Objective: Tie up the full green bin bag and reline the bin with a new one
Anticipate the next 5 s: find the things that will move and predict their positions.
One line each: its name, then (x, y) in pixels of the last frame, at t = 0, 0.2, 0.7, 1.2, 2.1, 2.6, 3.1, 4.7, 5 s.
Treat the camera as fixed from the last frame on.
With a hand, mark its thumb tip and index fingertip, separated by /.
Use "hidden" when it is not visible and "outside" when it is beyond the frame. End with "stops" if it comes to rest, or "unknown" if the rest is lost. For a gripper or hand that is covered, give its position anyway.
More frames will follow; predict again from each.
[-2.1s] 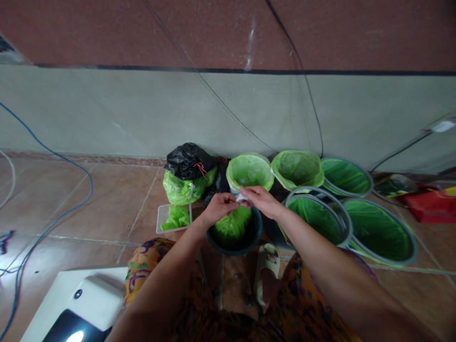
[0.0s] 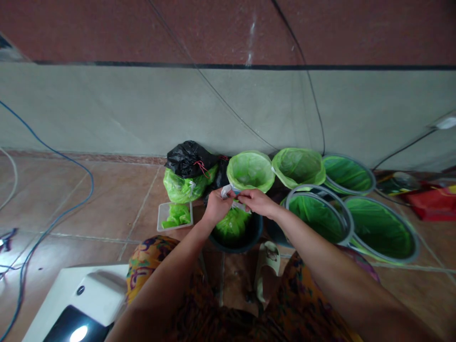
full green bin bag with white ties: (233, 223) (232, 225) (232, 225) (232, 225) (231, 223) (232, 224) (234, 227) (196, 178) (197, 180)
right hand: (236, 199)/(238, 205) (234, 202)/(238, 207) (236, 203)/(237, 204) (237, 203)/(238, 202) (245, 202)/(239, 197) (245, 203)/(240, 198) (240, 221)/(232, 200) (197, 178)/(200, 169) (198, 178)/(203, 170)

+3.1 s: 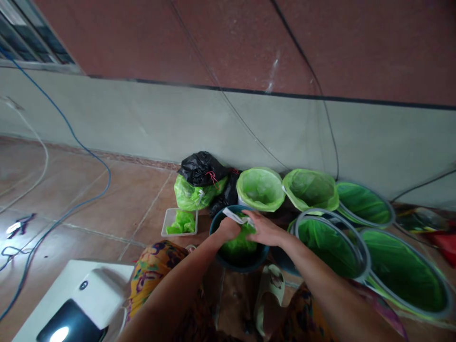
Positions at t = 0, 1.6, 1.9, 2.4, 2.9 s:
full green bin bag with white ties: (240, 242) (206, 187) (206, 189) (205, 188) (166, 196)
new green bin liner: (182, 222) (182, 222) (182, 222) (182, 224) (198, 240)
clear plastic tub: (180, 223) (180, 223) (180, 223) (182, 225) (197, 242)
right hand: (247, 237)/(240, 214) (206, 187)/(210, 178) (208, 187)/(213, 180) (209, 192)/(215, 180) (167, 179)/(166, 179)

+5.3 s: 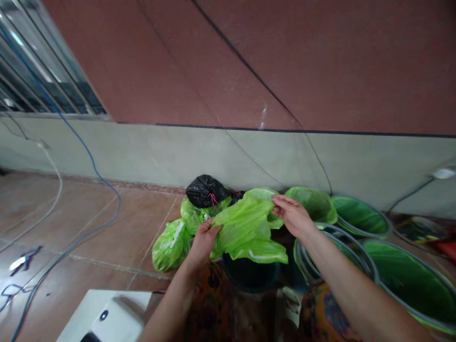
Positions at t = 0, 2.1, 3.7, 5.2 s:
new green bin liner: (246, 231) (279, 264) (265, 252) (241, 253)
left hand: (225, 225)/(229, 223) (215, 251)/(209, 246) (196, 236)/(197, 231) (222, 249)/(230, 250)
right hand: (271, 201)/(274, 202) (347, 239)/(339, 231) (323, 243)/(315, 233) unknown

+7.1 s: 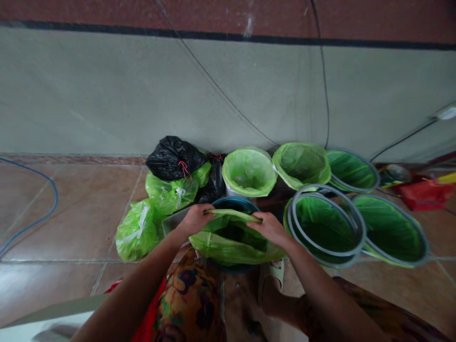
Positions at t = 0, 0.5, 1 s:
new green bin liner: (234, 238) (236, 228) (235, 228)
left hand: (214, 215)/(215, 218) (217, 199)/(215, 206) (210, 204)/(211, 208)
right hand: (248, 223)/(251, 228) (253, 199)/(251, 204) (253, 203)/(250, 205)

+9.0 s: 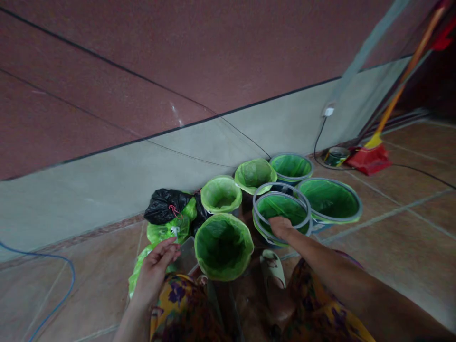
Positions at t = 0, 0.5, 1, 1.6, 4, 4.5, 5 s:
new green bin liner: (223, 246) (223, 246) (223, 246) (223, 246) (221, 256) (221, 253) (224, 243)
grey bin rim ring: (281, 207) (213, 243) (212, 252) (223, 246) (223, 256) (224, 254) (226, 242)
left hand: (180, 248)/(176, 241) (187, 231)/(183, 236) (186, 248)/(185, 253) (197, 249)/(197, 248) (196, 262)/(197, 260) (202, 262)/(202, 259) (212, 262)/(215, 261)
right hand: (274, 225)/(272, 230) (237, 268)/(230, 265) (241, 237)/(240, 238) (250, 234)/(249, 233) (247, 246)/(248, 241) (248, 239)/(250, 244) (248, 242)/(250, 245)

